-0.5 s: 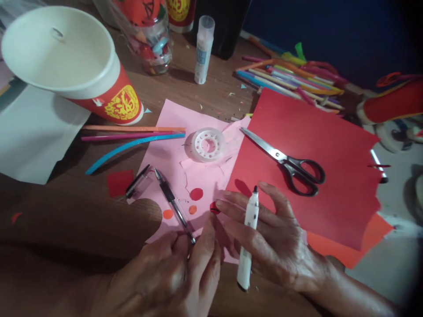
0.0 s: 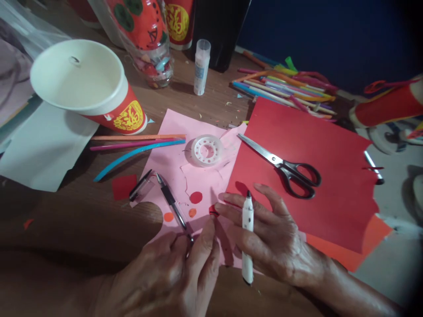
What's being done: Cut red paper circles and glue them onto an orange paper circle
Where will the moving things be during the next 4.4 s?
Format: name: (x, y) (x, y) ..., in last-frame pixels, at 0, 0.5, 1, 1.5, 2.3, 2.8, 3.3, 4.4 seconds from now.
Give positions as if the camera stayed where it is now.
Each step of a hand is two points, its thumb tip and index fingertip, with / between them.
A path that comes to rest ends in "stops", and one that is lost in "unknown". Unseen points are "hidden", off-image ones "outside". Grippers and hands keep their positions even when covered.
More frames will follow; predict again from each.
white marker with black tip: (248, 238) (284, 235) (279, 226) (274, 229) (280, 233) (285, 225) (276, 239) (246, 248)
left hand: (202, 262)/(218, 241) (195, 260)/(215, 235) (192, 261)/(216, 240) (197, 259)/(217, 238) (195, 256)/(218, 239) (195, 256)/(217, 239) (196, 260)/(219, 242) (189, 221)/(203, 213)
right hand: (236, 235)/(225, 234) (252, 229)/(232, 213) (233, 219)/(235, 221) (228, 216)/(236, 227) (235, 218)/(245, 231) (241, 218)/(244, 214) (246, 224)/(237, 211) (238, 238)/(222, 235)

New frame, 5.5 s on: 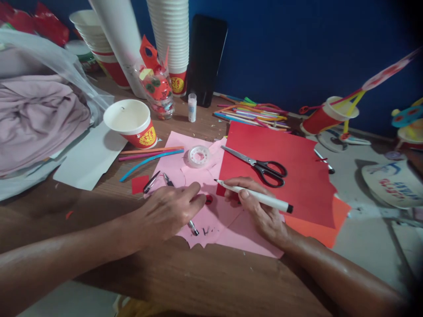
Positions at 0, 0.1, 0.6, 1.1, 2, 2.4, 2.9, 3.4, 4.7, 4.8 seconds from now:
white marker with black tip: (254, 195) (253, 194) (249, 200) (247, 204) (243, 207) (242, 208) (244, 209) (244, 205) (247, 208) (247, 208)
left hand: (190, 202)/(203, 197) (189, 201)/(203, 196) (196, 227)/(208, 212) (190, 221)/(202, 213) stops
right hand: (240, 192)/(226, 184) (238, 192)/(225, 184) (230, 196)/(223, 189) (225, 201)/(224, 202) (221, 201)/(221, 206) (220, 202)/(220, 206) (221, 203)/(220, 207) (220, 201)/(220, 201) (220, 203)/(224, 205) (220, 203)/(224, 205)

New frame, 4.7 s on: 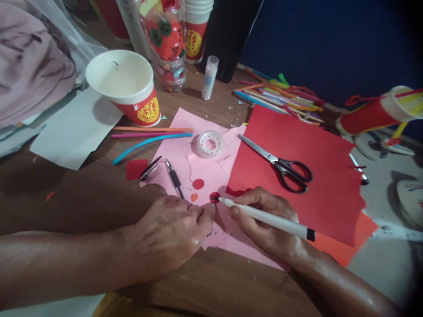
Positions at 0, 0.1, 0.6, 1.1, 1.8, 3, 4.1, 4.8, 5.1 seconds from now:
white marker with black tip: (266, 217) (266, 217) (267, 217) (268, 213) (272, 214) (286, 195) (282, 191) (277, 213) (262, 218)
left hand: (192, 221)/(210, 210) (192, 221)/(210, 210) (193, 220)/(208, 211) (194, 221)/(209, 211) (193, 223)/(210, 210) (191, 223)/(212, 207) (202, 221)/(216, 210) (200, 212)/(202, 209) (198, 218)/(204, 211)
right hand: (232, 204)/(236, 208) (231, 204)/(235, 208) (233, 204)/(237, 208) (233, 203)/(236, 202) (237, 205)/(240, 208) (258, 185)/(258, 180) (257, 188)/(255, 187) (247, 207)/(254, 213) (232, 213)/(239, 218)

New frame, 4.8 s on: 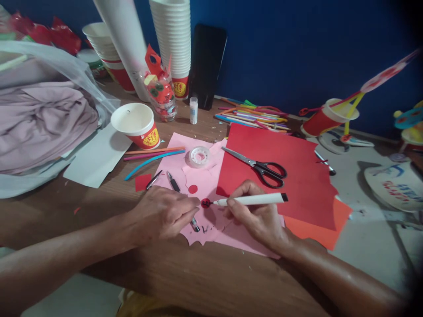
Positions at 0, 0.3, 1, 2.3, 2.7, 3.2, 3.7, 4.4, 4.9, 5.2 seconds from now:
white marker with black tip: (250, 200) (242, 207) (242, 207) (242, 208) (247, 202) (259, 186) (261, 192) (255, 197) (248, 200) (246, 198)
left hand: (194, 208)/(197, 208) (193, 214)/(199, 209) (192, 217)/(194, 216) (192, 218)/(191, 219) (192, 217)/(192, 218) (188, 198)/(195, 198) (182, 182)/(200, 176) (167, 160)/(177, 156) unknown
right hand: (228, 199)/(234, 203) (219, 206)/(226, 210) (219, 207)/(225, 210) (218, 209)/(223, 209) (226, 200)/(231, 202) (244, 183)/(246, 180) (247, 187)/(248, 180) (241, 194)/(239, 185) (234, 198)/(232, 188) (233, 199)/(230, 188)

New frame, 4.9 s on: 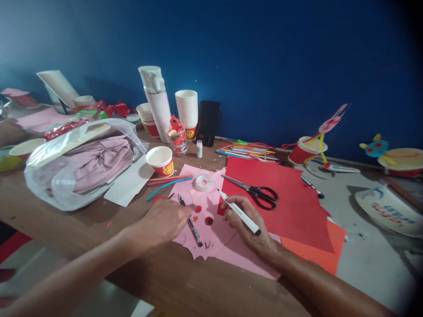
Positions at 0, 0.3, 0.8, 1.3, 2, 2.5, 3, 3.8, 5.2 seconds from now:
white marker with black tip: (239, 213) (239, 213) (228, 229) (226, 231) (235, 221) (241, 210) (233, 217) (235, 213) (226, 225)
red paper circle: (198, 209) (198, 209) (201, 206) (202, 206) (206, 209) (208, 215) stops
right hand: (229, 212)/(227, 205) (228, 213)/(226, 205) (219, 238)/(212, 221) (219, 234)/(210, 223) (228, 224)/(216, 215) (236, 209)/(222, 202) (219, 216)/(214, 205) (220, 214)/(213, 207) (215, 221)/(208, 215)

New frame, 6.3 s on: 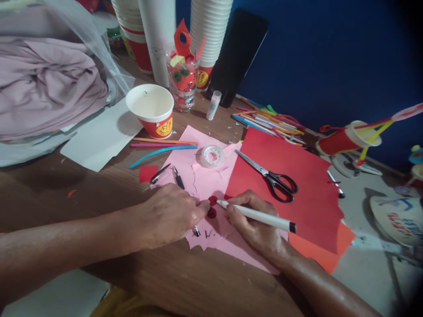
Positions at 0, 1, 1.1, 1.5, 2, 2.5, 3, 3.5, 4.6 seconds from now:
white marker with black tip: (256, 215) (249, 216) (250, 216) (255, 219) (263, 216) (239, 228) (238, 218) (253, 204) (246, 209)
right hand: (227, 207)/(230, 209) (222, 206)/(224, 207) (225, 206)/(226, 208) (227, 208)/(229, 211) (233, 206)/(234, 206) (237, 215)/(220, 208) (231, 212)/(220, 201) (229, 199)/(228, 198) (221, 202)/(221, 204)

